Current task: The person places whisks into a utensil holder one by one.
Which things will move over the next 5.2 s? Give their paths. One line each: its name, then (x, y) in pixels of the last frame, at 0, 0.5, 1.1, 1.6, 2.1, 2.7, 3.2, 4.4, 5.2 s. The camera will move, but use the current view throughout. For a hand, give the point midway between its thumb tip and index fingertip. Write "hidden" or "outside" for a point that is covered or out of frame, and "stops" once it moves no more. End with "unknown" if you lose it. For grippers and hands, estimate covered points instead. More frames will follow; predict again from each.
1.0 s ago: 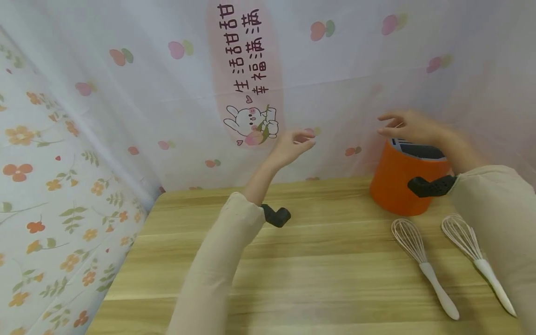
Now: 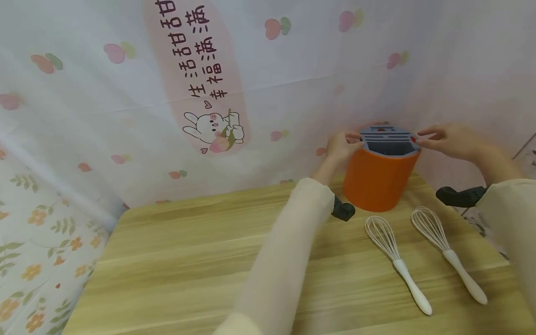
orange utensil holder with gray top: (381, 169) (380, 169) (357, 175) (319, 188) (286, 209) (273, 246) (272, 265) stops
white whisk: (399, 264) (399, 264) (399, 264) (399, 264) (399, 264) (399, 264) (399, 264) (399, 264) (391, 287)
left hand: (366, 140) (368, 144) (344, 152) (303, 166) (266, 191) (247, 235) (241, 262) stops
right hand: (421, 138) (415, 142) (391, 150) (350, 162) (315, 183) (307, 223) (307, 248) (411, 266) (414, 276)

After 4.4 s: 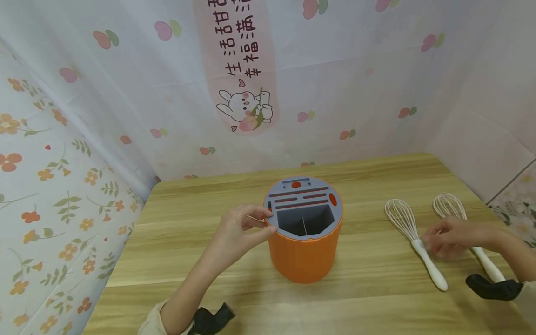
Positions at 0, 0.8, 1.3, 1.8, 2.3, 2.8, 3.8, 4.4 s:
white whisk: (417, 245) (417, 245) (408, 228) (362, 201) (293, 198) (275, 210) (280, 222) (292, 228)
right hand: (431, 244) (433, 253) (418, 235) (375, 211) (304, 206) (287, 215) (289, 228) (311, 220)

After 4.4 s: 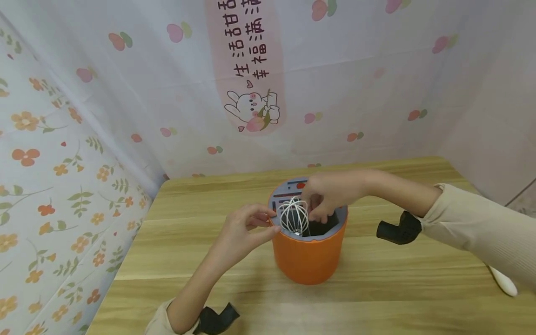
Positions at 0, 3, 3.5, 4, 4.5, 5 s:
white whisk: (502, 278) hidden hidden (440, 216) (400, 205) (361, 201)

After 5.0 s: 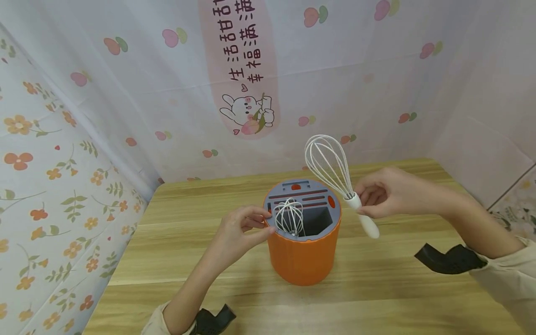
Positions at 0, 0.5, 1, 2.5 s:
white whisk: (353, 200) (319, 189) (310, 205) (308, 224)
right hand: (360, 212) (326, 200) (317, 214) (326, 213)

